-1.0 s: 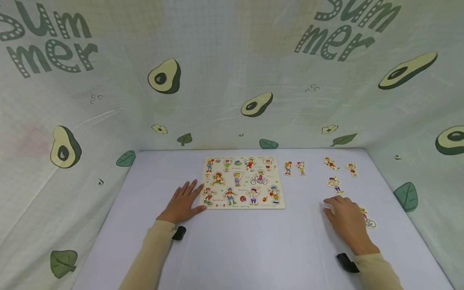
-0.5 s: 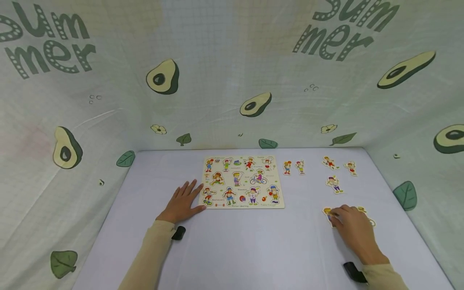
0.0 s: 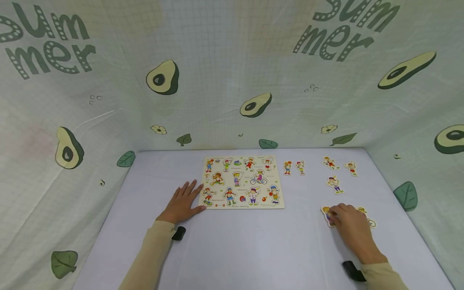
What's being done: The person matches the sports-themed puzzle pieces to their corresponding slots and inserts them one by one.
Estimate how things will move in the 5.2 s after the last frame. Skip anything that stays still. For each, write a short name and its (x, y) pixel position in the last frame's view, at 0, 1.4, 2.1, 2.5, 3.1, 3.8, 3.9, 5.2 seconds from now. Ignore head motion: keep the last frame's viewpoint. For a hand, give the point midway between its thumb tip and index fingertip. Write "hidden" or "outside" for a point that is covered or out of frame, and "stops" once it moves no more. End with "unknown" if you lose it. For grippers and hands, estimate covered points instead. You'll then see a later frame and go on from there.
blond child in purple puzzle piece: (329, 216) (274, 183) (245, 178) (237, 178) stops
right hand: (335, 219) (277, 185) (247, 178) (239, 176) (237, 176) (237, 177) (238, 177) (263, 177)

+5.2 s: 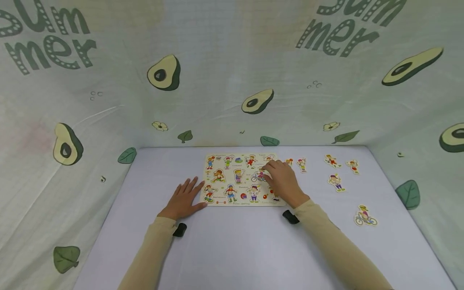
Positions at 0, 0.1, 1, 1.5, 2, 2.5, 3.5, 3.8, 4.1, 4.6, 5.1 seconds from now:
cyclist puzzle piece: (365, 216) (365, 216) (365, 216) (366, 216) (367, 217) (367, 217) (328, 194) (310, 186) (289, 179) (264, 174) (261, 174)
right hand: (265, 175) (270, 175) (333, 193) (362, 211) (369, 219) (371, 223) (332, 198) (311, 188) (290, 180) (271, 175) (262, 173)

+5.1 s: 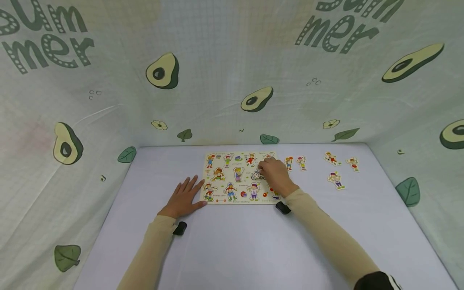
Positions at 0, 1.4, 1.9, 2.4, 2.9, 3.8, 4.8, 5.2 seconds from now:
right hand: (261, 171) (259, 173) (259, 175) (259, 176) (269, 172) (315, 177) (342, 185) (341, 184)

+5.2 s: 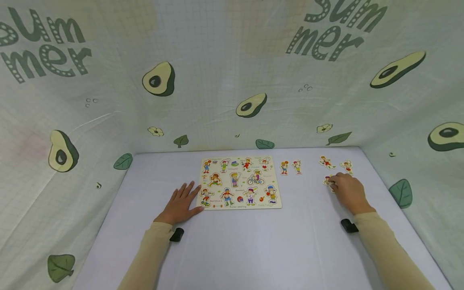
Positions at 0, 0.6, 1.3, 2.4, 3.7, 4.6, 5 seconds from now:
baseball player puzzle piece: (331, 184) (326, 183) (290, 187) (252, 195) stops
right hand: (335, 186) (331, 183) (292, 187) (254, 195) (251, 196) (253, 197) (266, 192)

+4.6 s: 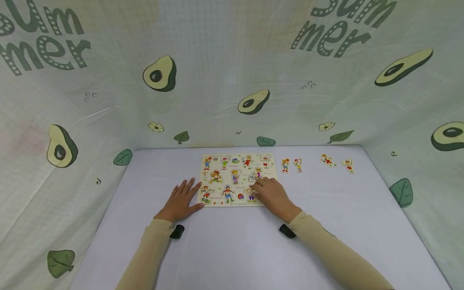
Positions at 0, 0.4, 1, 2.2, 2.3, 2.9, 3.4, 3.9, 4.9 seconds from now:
child in blue puzzle piece: (285, 165) (285, 165) (285, 165) (285, 165) (285, 165) (285, 165) (286, 166) (286, 165) (269, 160)
right hand: (254, 194) (267, 190) (290, 182) (305, 168) (305, 167) (298, 164) (289, 167) (288, 167) (270, 160)

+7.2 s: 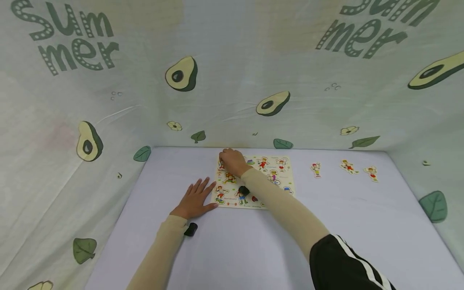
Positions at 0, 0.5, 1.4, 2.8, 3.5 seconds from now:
right hand: (221, 163) (220, 163) (224, 161) (312, 165) (322, 172)

